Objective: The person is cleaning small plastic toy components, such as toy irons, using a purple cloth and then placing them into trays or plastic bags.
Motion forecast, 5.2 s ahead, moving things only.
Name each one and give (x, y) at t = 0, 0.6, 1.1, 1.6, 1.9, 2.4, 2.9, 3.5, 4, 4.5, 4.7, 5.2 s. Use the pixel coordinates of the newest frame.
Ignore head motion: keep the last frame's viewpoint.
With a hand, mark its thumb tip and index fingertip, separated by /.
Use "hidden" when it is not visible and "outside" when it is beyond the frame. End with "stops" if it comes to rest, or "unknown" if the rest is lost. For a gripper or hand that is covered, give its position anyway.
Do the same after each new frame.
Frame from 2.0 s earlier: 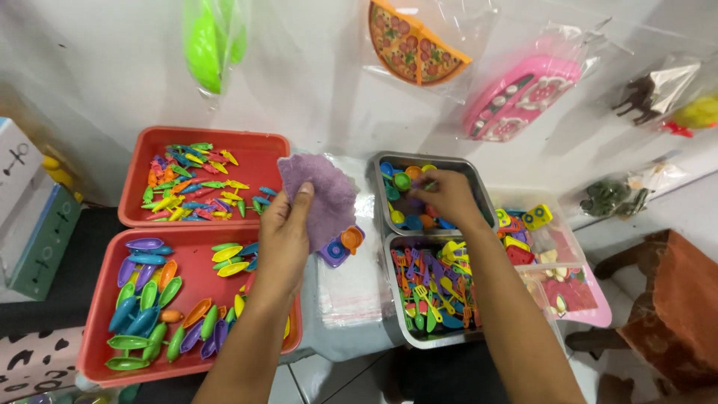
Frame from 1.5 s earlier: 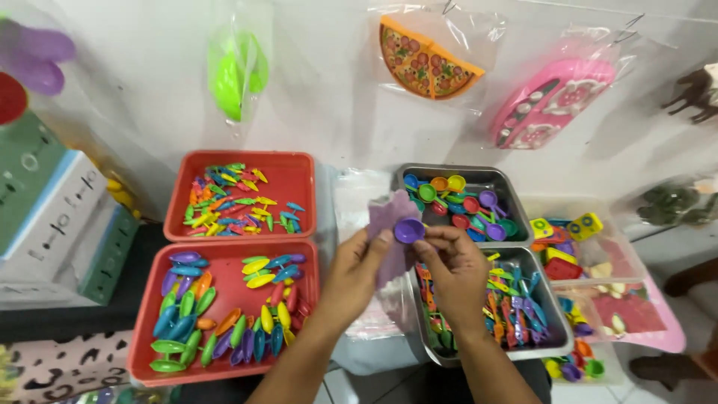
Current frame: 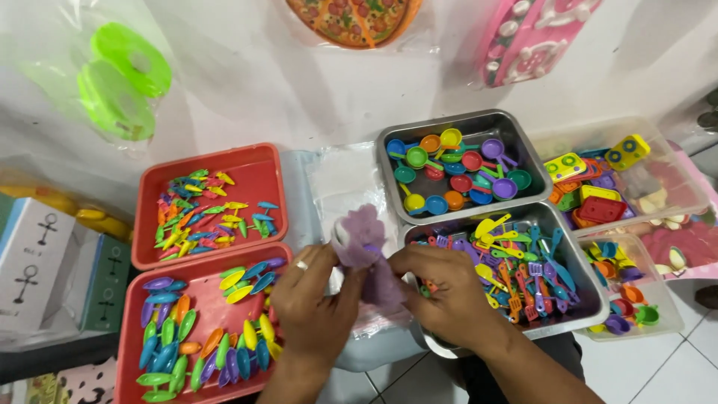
purple cloth: (366, 252) (349, 247) (371, 266) (357, 241) (347, 237) (377, 267) (367, 252) (371, 248) (385, 278) (387, 277) (381, 273) (241, 207)
purple toy frying pan: (371, 248) (373, 241) (370, 242) (366, 242) (363, 236) (395, 261) (388, 250) (384, 235) (401, 236) (417, 236) (424, 237) (458, 192)
left hand: (358, 263)/(354, 244) (341, 261)/(339, 228) (353, 270)/(365, 248) (351, 254)/(361, 260) (353, 252)/(356, 237) (367, 272)/(367, 256) (352, 259)/(352, 243) (369, 254)/(378, 249) (382, 281)/(388, 273) (382, 287)/(382, 278) (386, 281)/(370, 278) (204, 224)/(252, 196)
right hand: (402, 293)/(387, 276) (381, 265)/(374, 257) (398, 281)/(396, 275) (383, 284)/(374, 272) (383, 277)/(374, 267) (401, 272)/(400, 270) (389, 263)/(379, 252) (387, 267)/(383, 253) (393, 273)/(389, 252) (419, 260)/(417, 238) (413, 253)/(405, 231) (451, 203)/(460, 186)

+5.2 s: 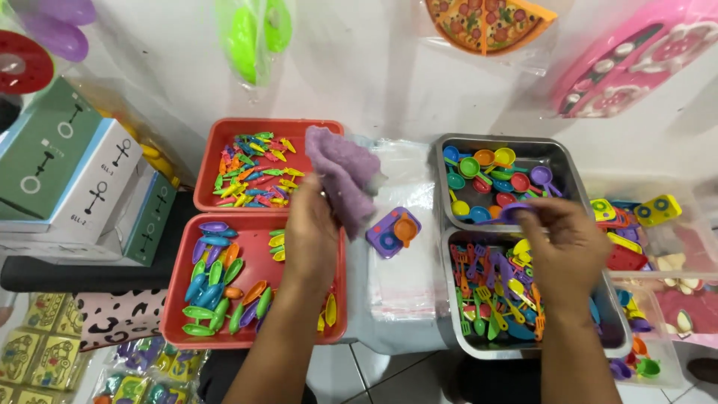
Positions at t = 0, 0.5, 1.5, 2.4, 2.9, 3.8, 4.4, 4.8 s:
purple cloth: (343, 174) (319, 177) (319, 179) (352, 189) (359, 195) (425, 257) (470, 274) (468, 267)
purple toy frying pan: (516, 211) (396, 202) (385, 200) stops
bunch of purple toy utensils: hidden hidden hidden hidden (534, 258) (459, 247) (502, 238) (496, 270)
left hand: (312, 181)/(350, 167) (310, 187)/(315, 194) (328, 189)/(325, 170) (349, 193)/(348, 181) (349, 185)/(356, 183) (440, 260)/(433, 266) (469, 256)/(468, 253) (468, 253)/(473, 247)
right hand: (519, 217)/(534, 203) (397, 193)/(400, 183) (399, 223)/(409, 176) (508, 288)/(508, 270) (547, 267)/(545, 258) (453, 240)/(454, 228) (488, 241)/(489, 222) (482, 238)/(480, 230)

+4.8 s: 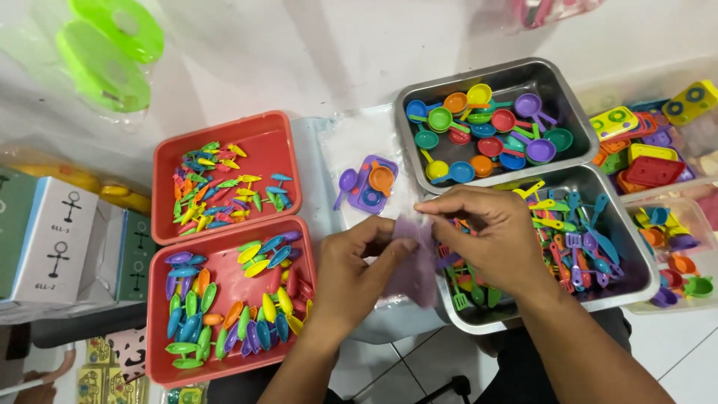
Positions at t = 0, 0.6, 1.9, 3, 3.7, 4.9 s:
purple cloth: (413, 260) (396, 256) (398, 246) (373, 221) (399, 237) (400, 241)
bunch of purple toy utensils: (447, 258) (425, 246) (418, 206) (437, 177) (415, 194) (437, 193)
left hand: (412, 244)/(415, 237) (397, 230)/(398, 217) (397, 219)/(393, 221) (340, 206)/(369, 185) (387, 217)/(384, 205) (396, 214)/(398, 208)
right hand: (426, 222)/(422, 215) (415, 239)/(404, 221) (430, 224)/(432, 215) (445, 201)/(449, 200) (418, 232)/(419, 193) (410, 236)/(424, 208)

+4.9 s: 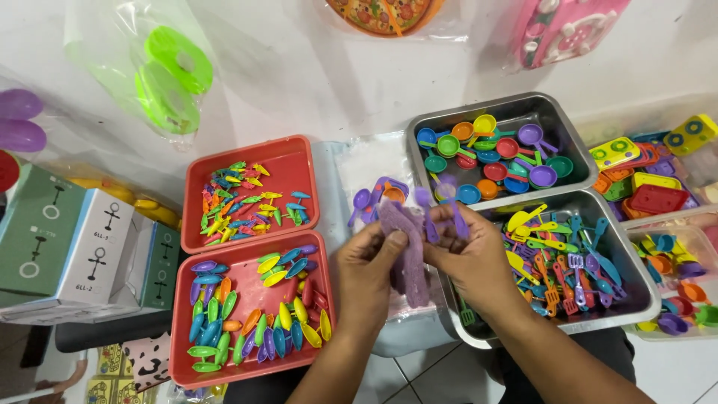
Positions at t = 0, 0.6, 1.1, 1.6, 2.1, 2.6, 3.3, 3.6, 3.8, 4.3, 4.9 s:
purple cloth: (406, 252) (404, 268) (299, 226) (369, 239) (444, 220) (470, 207) (469, 210) (465, 213) (454, 209) (425, 218) (415, 227)
bunch of purple toy utensils: (441, 211) (460, 233) (416, 263) (394, 260) (373, 256) stops
pair of small blue toy pieces: (297, 201) (297, 201) (297, 201) (297, 201) (297, 201) (297, 201) (291, 192) (287, 186) (284, 182) (403, 220) hidden
left hand: (403, 228)/(405, 222) (408, 259)/(409, 237) (257, 205)/(302, 192) (358, 234)/(368, 237) (354, 247)/(349, 216) (269, 221)/(277, 197) (289, 213)/(278, 194) (278, 204)/(277, 186) (303, 200)/(295, 181) (423, 234)/(409, 190) (397, 246)/(390, 202)
right hand: (415, 249)/(428, 224) (435, 239)/(430, 222) (421, 246)/(418, 234) (399, 267)/(400, 220) (466, 218)/(463, 200) (493, 193)/(485, 189) (488, 197)/(481, 184) (483, 200)/(478, 186) (475, 197)/(470, 187) (443, 243)/(431, 204) (427, 233)/(425, 213)

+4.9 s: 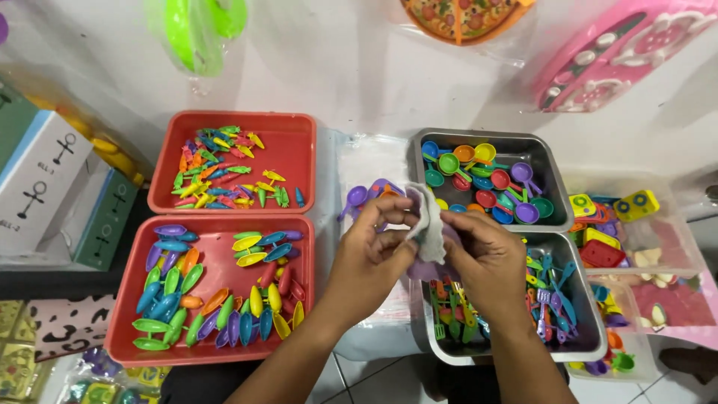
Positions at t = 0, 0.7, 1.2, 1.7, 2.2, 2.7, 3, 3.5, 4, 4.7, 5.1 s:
purple cloth: (427, 232) (437, 248) (435, 248) (430, 248) (435, 248) (430, 245) (447, 233) (443, 222) (453, 226) (433, 239) (447, 225)
pair of small blue toy pieces: hidden hidden hidden hidden hidden hidden (429, 251) (419, 211) (439, 225) (421, 230) (431, 220)
left hand: (411, 248)/(412, 202) (425, 252)/(418, 219) (421, 251)/(415, 217) (417, 255)/(413, 218) (424, 262)/(422, 220) (415, 258)/(415, 220) (423, 259)/(416, 220) (413, 235)/(401, 193) (396, 234)/(395, 189) (402, 245)/(413, 208) (428, 248)/(410, 217)
right hand: (438, 241)/(441, 221) (435, 242)/(433, 238) (440, 243)/(437, 233) (435, 249)/(438, 232) (436, 243)/(443, 235) (438, 251)/(447, 231) (450, 224)/(449, 215) (440, 254)/(448, 213) (462, 218)/(452, 216) (437, 234)/(432, 223) (454, 227)/(446, 228)

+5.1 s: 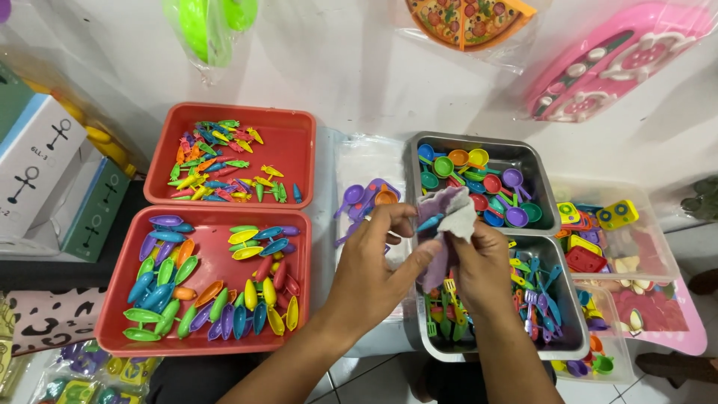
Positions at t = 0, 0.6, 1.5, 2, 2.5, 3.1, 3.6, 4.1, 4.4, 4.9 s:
purple cloth: (444, 228) (444, 246) (493, 216) (497, 216) (482, 210) (483, 217) (478, 224) stops
pair of small blue toy pieces: (429, 223) (421, 231) (401, 210) (368, 244) stops
green boat-shaped toy piece: hidden hidden hidden hidden hidden hidden (186, 274) (187, 249) (188, 266) (232, 266)
left hand: (430, 247)/(413, 216) (421, 236)/(408, 225) (403, 221)/(393, 215) (370, 237)/(365, 201) (173, 280)/(178, 259) (225, 291)/(209, 271) (215, 272)/(204, 262) (203, 249)/(195, 255) (211, 272)/(191, 253) (224, 274)/(223, 257)
right hand: (452, 230)/(444, 230) (518, 216)/(454, 209) (503, 203)/(508, 192) (521, 210)/(527, 198) (507, 205)/(504, 195) (497, 210)/(504, 201) (491, 217)/(494, 205) stops

